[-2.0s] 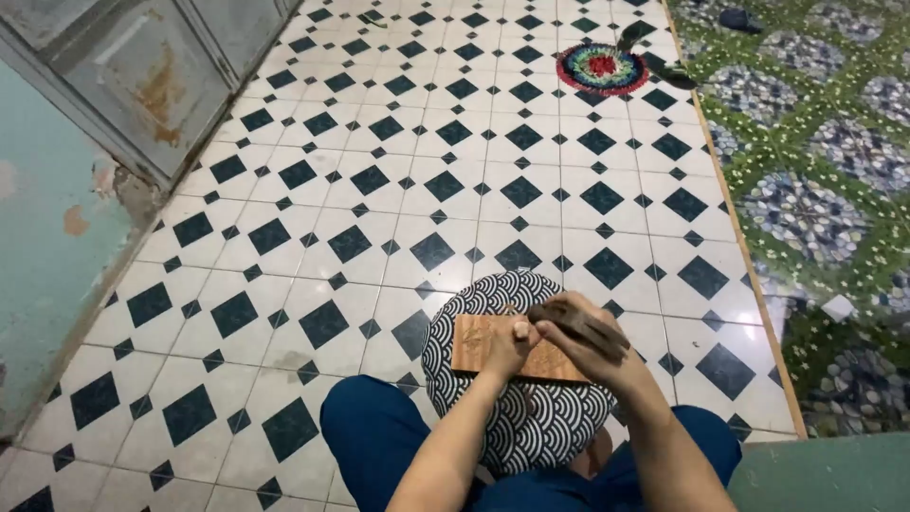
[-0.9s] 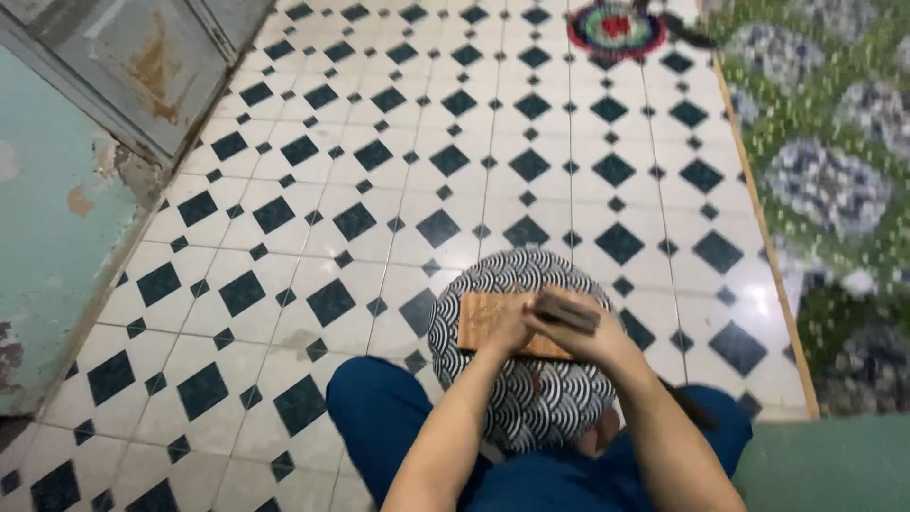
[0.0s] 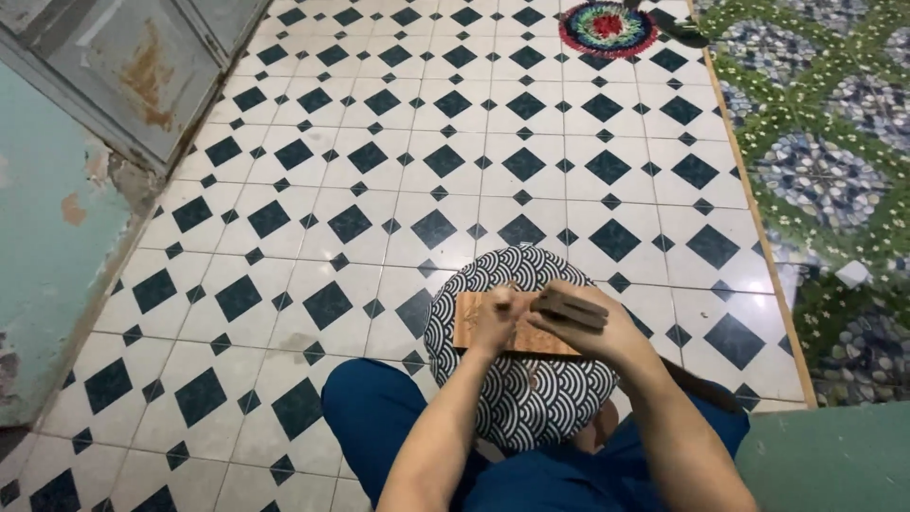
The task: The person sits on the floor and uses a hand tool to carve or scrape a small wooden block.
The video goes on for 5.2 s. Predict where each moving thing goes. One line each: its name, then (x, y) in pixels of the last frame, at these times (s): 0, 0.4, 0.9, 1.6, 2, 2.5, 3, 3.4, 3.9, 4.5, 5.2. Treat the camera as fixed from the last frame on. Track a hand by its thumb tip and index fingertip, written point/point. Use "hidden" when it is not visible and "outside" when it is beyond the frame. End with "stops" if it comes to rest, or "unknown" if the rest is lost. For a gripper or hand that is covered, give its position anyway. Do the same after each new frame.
claw hammer with dark handle: (576, 311) (582, 300) (571, 308) (570, 319) (571, 314) (574, 327) (555, 315) (573, 313) (558, 310) (561, 324) (554, 311)
small wooden-handled chisel: (503, 302) (515, 305) (484, 287) (494, 302) (509, 310) (493, 301) (516, 309) (500, 298) (514, 305) (468, 307) (506, 309)
left hand: (524, 289)/(511, 311) (537, 313)/(528, 307) (506, 273)/(502, 286) (513, 285)/(503, 302) (532, 307)/(519, 315) (509, 285)/(501, 298) (539, 304)/(534, 313) (521, 292)/(513, 309) (542, 306)/(531, 320) (466, 280)/(456, 298) (519, 305)/(516, 310)
right hand: (532, 315)/(542, 305) (520, 291)/(538, 292) (529, 320)/(546, 316) (534, 331)/(556, 328) (519, 302)/(532, 307) (535, 326)/(548, 317) (518, 316)/(524, 309) (535, 325)/(549, 302) (518, 317)/(535, 307) (542, 319)/(553, 320) (521, 312)/(528, 299)

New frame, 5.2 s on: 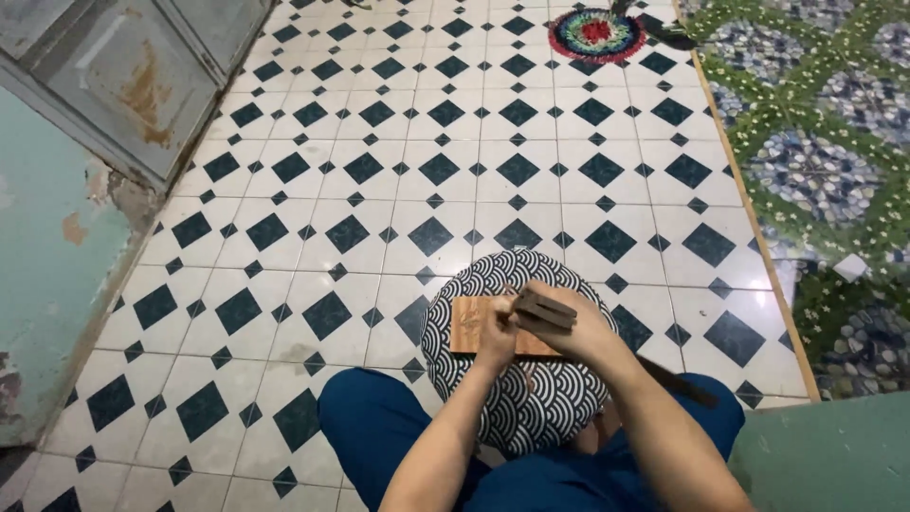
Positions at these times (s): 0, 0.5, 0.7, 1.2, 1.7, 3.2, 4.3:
claw hammer with dark handle: (549, 311) (555, 314) (532, 306) (553, 308) (543, 313) (589, 419) (588, 422)
small wooden-handled chisel: (503, 311) (491, 314) (495, 318) (486, 315) (497, 320) (516, 360) (505, 360)
left hand: (516, 307)/(514, 312) (510, 315)/(504, 314) (507, 315)/(492, 294) (503, 320)/(493, 318) (515, 323)/(507, 319) (526, 371)/(522, 354) (520, 363)/(512, 349)
right hand: (516, 314)/(523, 300) (508, 310)/(505, 282) (510, 296)/(504, 284) (508, 313)/(504, 280) (505, 307)/(494, 279) (547, 407)/(540, 385) (559, 402)/(543, 385)

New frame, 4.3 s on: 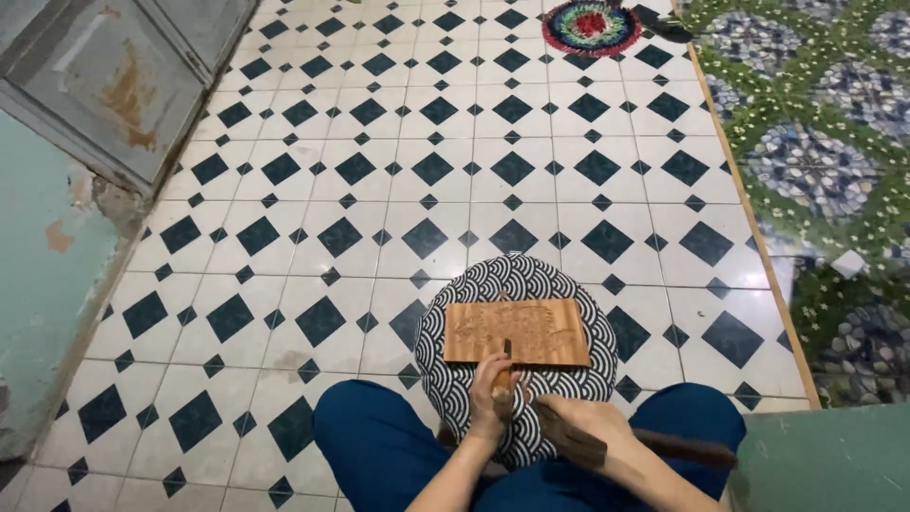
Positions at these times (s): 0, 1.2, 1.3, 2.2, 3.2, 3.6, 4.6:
claw hammer with dark handle: (589, 439) (557, 440) (555, 436) (551, 442) (541, 444) (539, 437) (545, 390)
small wooden-handled chisel: (503, 374) (502, 377) (498, 376) (502, 375) (494, 372) (500, 368) (497, 353)
left hand: (518, 377)/(510, 363) (514, 379)/(508, 367) (513, 375)/(505, 366) (516, 375)/(508, 365) (510, 369)/(500, 359) (515, 363)/(506, 353) (523, 357)/(493, 326)
right hand: (558, 419)/(542, 400) (505, 425)/(497, 406) (511, 423)/(504, 406) (502, 432)/(490, 413) (491, 439)/(479, 417) (495, 431)/(480, 406) (509, 368)/(499, 349)

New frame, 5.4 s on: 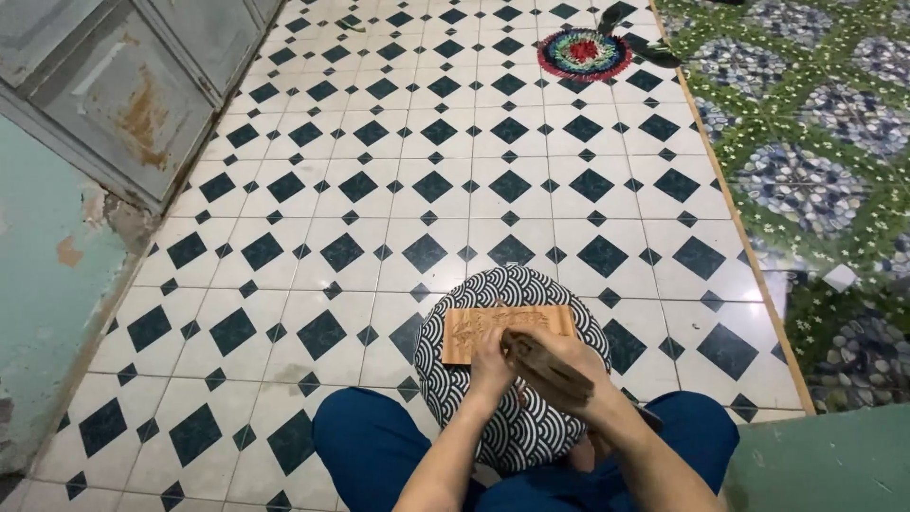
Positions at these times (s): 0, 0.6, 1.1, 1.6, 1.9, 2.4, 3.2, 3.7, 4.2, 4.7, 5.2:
claw hammer with dark handle: (552, 367) (548, 360) (573, 364) (574, 361) (564, 380) (564, 358) (553, 360) (554, 341) (563, 342) (554, 338) (548, 345)
small wooden-handled chisel: (505, 344) (510, 344) (525, 343) (528, 347) (522, 345) (520, 340) (521, 351) (523, 352) (529, 353) (524, 351) (517, 343)
left hand: (513, 352)/(510, 335) (518, 350)/(516, 332) (529, 352)/(527, 336) (534, 354)/(528, 335) (534, 349)/(525, 343) (530, 351)/(527, 333) (547, 337)/(540, 346) (545, 337)/(538, 351) (544, 334)/(538, 354) (544, 336)/(541, 362) (548, 359)/(539, 373)
right hand: (515, 366)/(510, 332) (520, 363)/(511, 332) (528, 371)/(525, 329) (533, 362)/(529, 325) (540, 389)/(536, 362) (525, 365)/(525, 342) (508, 365)/(515, 328) (519, 351)/(518, 330) (526, 355)/(528, 330) (518, 353)/(522, 332) (502, 352)/(524, 361)

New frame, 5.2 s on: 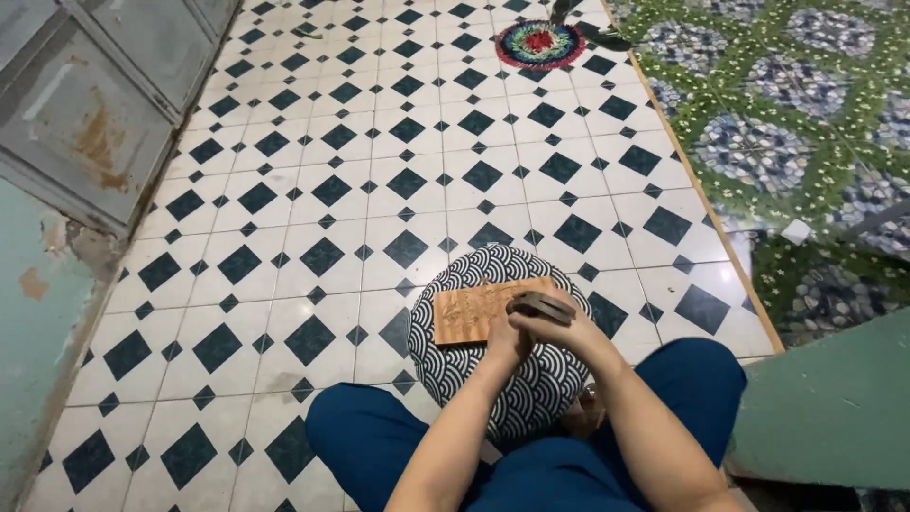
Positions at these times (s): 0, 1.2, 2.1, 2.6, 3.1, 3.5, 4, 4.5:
claw hammer with dark handle: (543, 306) (552, 307) (564, 305) (565, 311) (553, 297) (539, 286) (550, 286) (537, 286)
small wooden-handled chisel: (512, 316) (521, 323) (528, 318) (501, 307) (511, 306) (503, 303) (478, 299) (482, 301)
left hand: (543, 326)/(536, 342) (539, 314)/(536, 316) (540, 316)/(535, 306) (517, 311)/(507, 309) (519, 318)/(514, 321) (513, 309)/(509, 312) (500, 302)/(482, 305) (499, 301)/(492, 300)
right hand: (500, 317)/(521, 324) (508, 321)/(529, 335) (524, 314)/(523, 294) (531, 324)/(530, 313) (506, 297)/(506, 275) (497, 293)/(497, 270) (506, 302)/(510, 277) (507, 299)/(505, 285)

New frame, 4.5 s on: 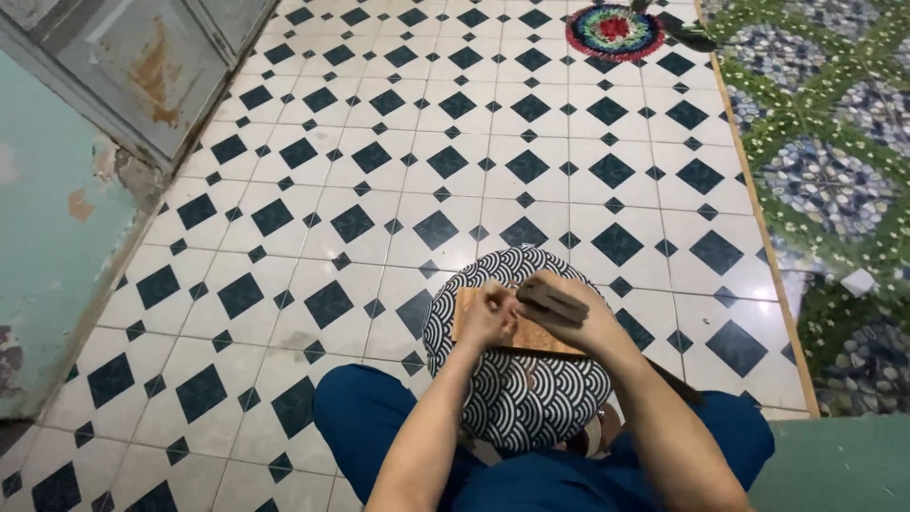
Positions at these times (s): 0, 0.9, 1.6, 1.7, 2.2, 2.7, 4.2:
claw hammer with dark handle: (556, 302) (571, 301) (553, 309) (566, 311) (559, 297) (570, 305) (556, 330)
small wooden-handled chisel: (496, 299) (487, 298) (513, 308) (490, 296) (512, 303) (488, 295) (487, 311)
left hand: (514, 303)/(507, 299) (512, 298)/(493, 293) (532, 317)/(522, 315) (514, 293)/(499, 293) (528, 316)/(522, 313) (509, 293)/(498, 292) (508, 309)/(498, 305)
right hand: (522, 310)/(523, 293) (531, 314)/(542, 299) (518, 310)/(530, 298) (532, 316)/(550, 314) (517, 306)/(513, 277) (536, 306)/(549, 304) (535, 334)/(548, 333)

